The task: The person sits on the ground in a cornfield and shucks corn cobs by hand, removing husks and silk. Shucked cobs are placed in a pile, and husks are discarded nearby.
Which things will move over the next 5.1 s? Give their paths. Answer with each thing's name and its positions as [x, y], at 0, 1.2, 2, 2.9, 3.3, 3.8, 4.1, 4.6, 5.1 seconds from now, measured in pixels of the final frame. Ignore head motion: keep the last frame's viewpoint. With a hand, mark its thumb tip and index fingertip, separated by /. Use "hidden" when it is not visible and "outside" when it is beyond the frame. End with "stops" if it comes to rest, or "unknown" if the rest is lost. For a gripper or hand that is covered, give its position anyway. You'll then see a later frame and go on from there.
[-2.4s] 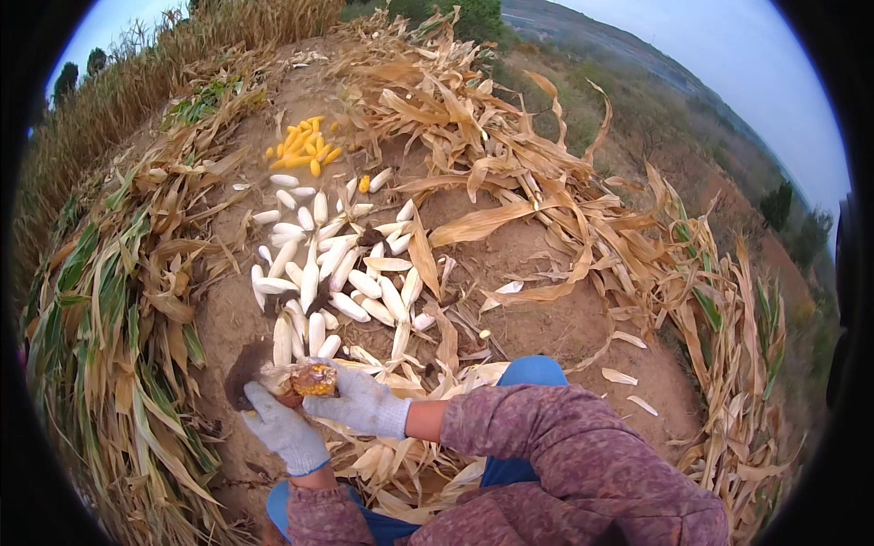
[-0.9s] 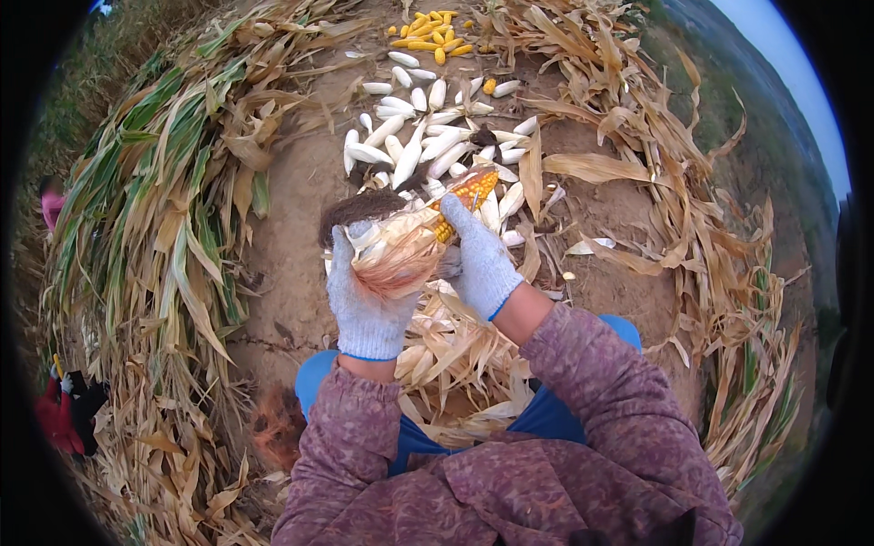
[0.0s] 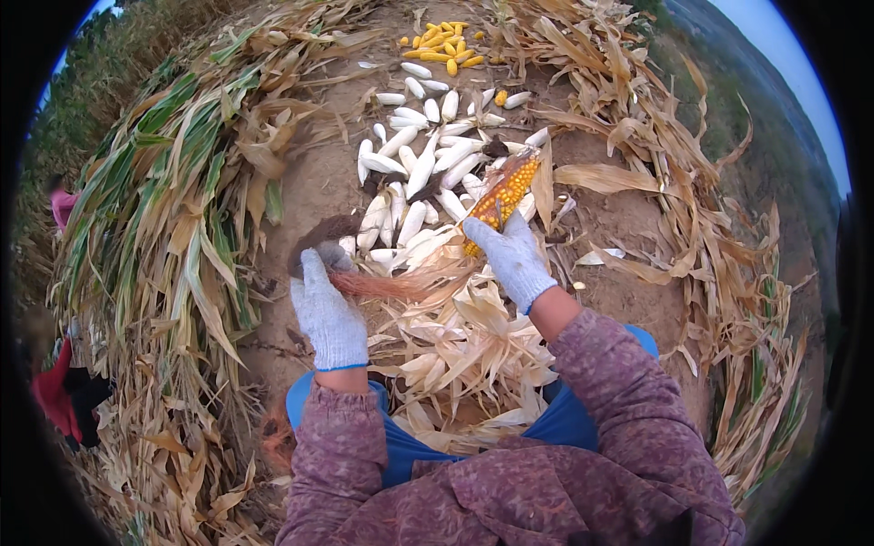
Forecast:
yellow corn cob: [500, 202] [420, 286] [404, 264] [492, 226] [524, 205] [550, 184] [545, 190] [532, 197] [521, 200]
clump of brown corn silk: [328, 246] hidden [339, 236] [324, 234] [289, 260] [252, 328] [256, 423] [272, 435] [272, 435]
pale corn husk: [434, 262] [460, 375] [425, 314] [391, 261] [412, 227] [490, 182] [494, 182] [486, 188] [477, 194]
left hand: [305, 252]/[309, 246] [382, 251]/[391, 241] [338, 240]/[344, 230] [298, 248]/[304, 243] [271, 259]/[283, 249] [251, 360]/[251, 346] [236, 433]/[232, 423] [288, 454]/[259, 444] [268, 458]/[257, 461]
right hand: [466, 222]/[483, 206] [429, 337]/[419, 294] [425, 278]/[435, 239] [489, 209]/[492, 219] [516, 189]/[523, 198] [540, 159]/[542, 172] [535, 164]/[535, 175] [526, 172]/[519, 181] [511, 181]/[510, 190]

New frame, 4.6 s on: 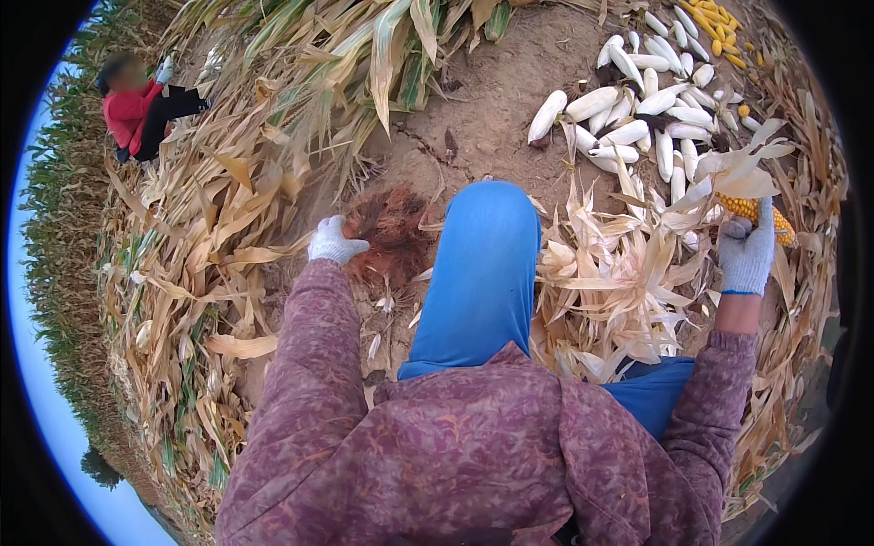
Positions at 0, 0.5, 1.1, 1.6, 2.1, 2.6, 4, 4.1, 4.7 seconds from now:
yellow corn cob: [755, 216] [747, 209] [718, 183] [705, 184] [720, 197] [728, 201] [730, 202] [730, 201] [718, 193]
pale corn husk: [731, 172] [721, 168] [634, 210] [620, 278] [628, 303] [652, 305] [641, 311] [642, 312] [635, 289]
left hand: [361, 246]/[338, 219] [337, 237]/[321, 234] [476, 44]/[483, 30] [690, 234]/[690, 164] [688, 262]/[686, 227] [680, 235]/[666, 227] [686, 271]/[690, 246] [690, 273]/[693, 248] [685, 255]/[682, 227]
right hand: [765, 194]/[756, 194] [752, 188]/[745, 193] [708, 173]/[716, 158] [698, 178]/[702, 157] [735, 183]/[727, 167] [740, 184]/[730, 175] [741, 183]/[735, 165] [744, 186]/[739, 166] [727, 171]/[728, 161]

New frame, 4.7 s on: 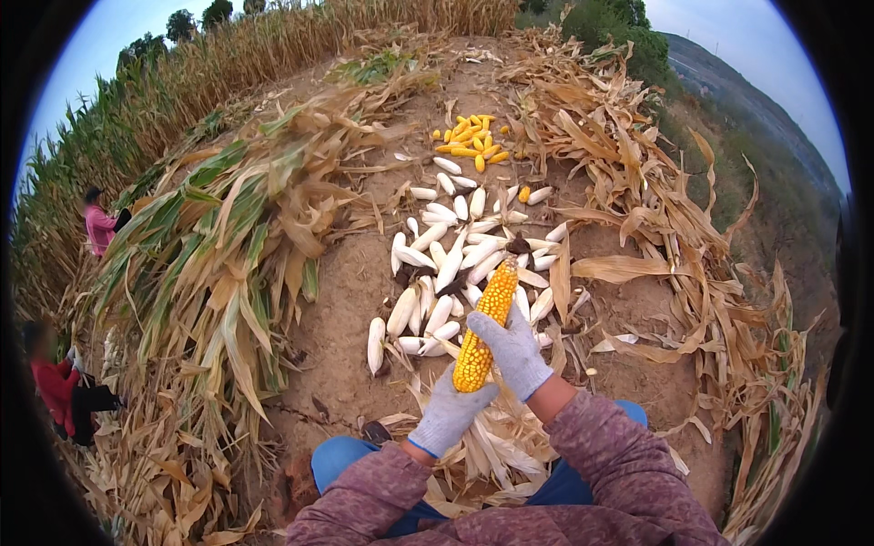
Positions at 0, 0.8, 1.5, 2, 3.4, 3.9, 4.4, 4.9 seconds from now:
yellow corn cob: [486, 328] [492, 325] [503, 323] [503, 331] [453, 336] [425, 330] [415, 326] [457, 343]
pale corn husk: [471, 440] [481, 436] [478, 444] [492, 438] [469, 453] [464, 438] [460, 432] [444, 454]
left hand: [495, 387]/[484, 369] [497, 385]/[492, 376] [506, 392]/[495, 384] [511, 400]/[501, 390] [464, 370]/[468, 350] [439, 357]/[439, 342] [425, 350]/[428, 332] [465, 373]/[463, 355]
right hand: [473, 314]/[479, 298] [480, 316]/[481, 305] [494, 310]/[488, 307] [494, 312]/[485, 310] [487, 308]/[465, 309] [466, 329]/[463, 333] [446, 368]/[437, 365] [464, 353]/[463, 348]

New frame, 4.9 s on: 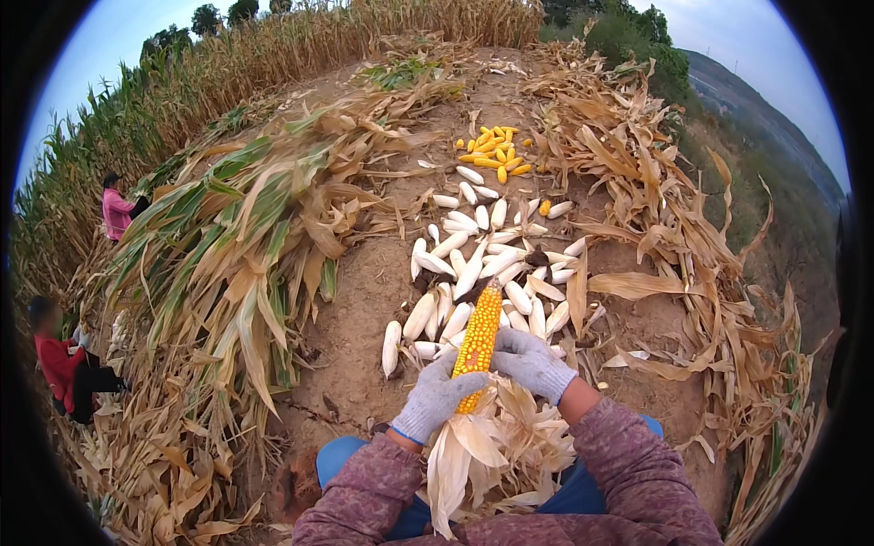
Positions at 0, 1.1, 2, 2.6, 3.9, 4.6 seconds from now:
yellow corn cob: [478, 348] [501, 351] [458, 370] [488, 404] [491, 400] [408, 375]
pale corn husk: [457, 457] [501, 253] [436, 269] [465, 325] [563, 256] [486, 373]
left hand: [484, 377]/[482, 361] [449, 351]/[454, 346] [472, 351]/[466, 343] [513, 400]/[495, 375] [488, 387]/[512, 373] [426, 375]/[431, 349]
right hand: [484, 358]/[483, 354] [483, 348]/[485, 348] [477, 363]/[481, 331] [479, 352]/[486, 316] [545, 260]/[538, 276] [515, 391]/[516, 367]

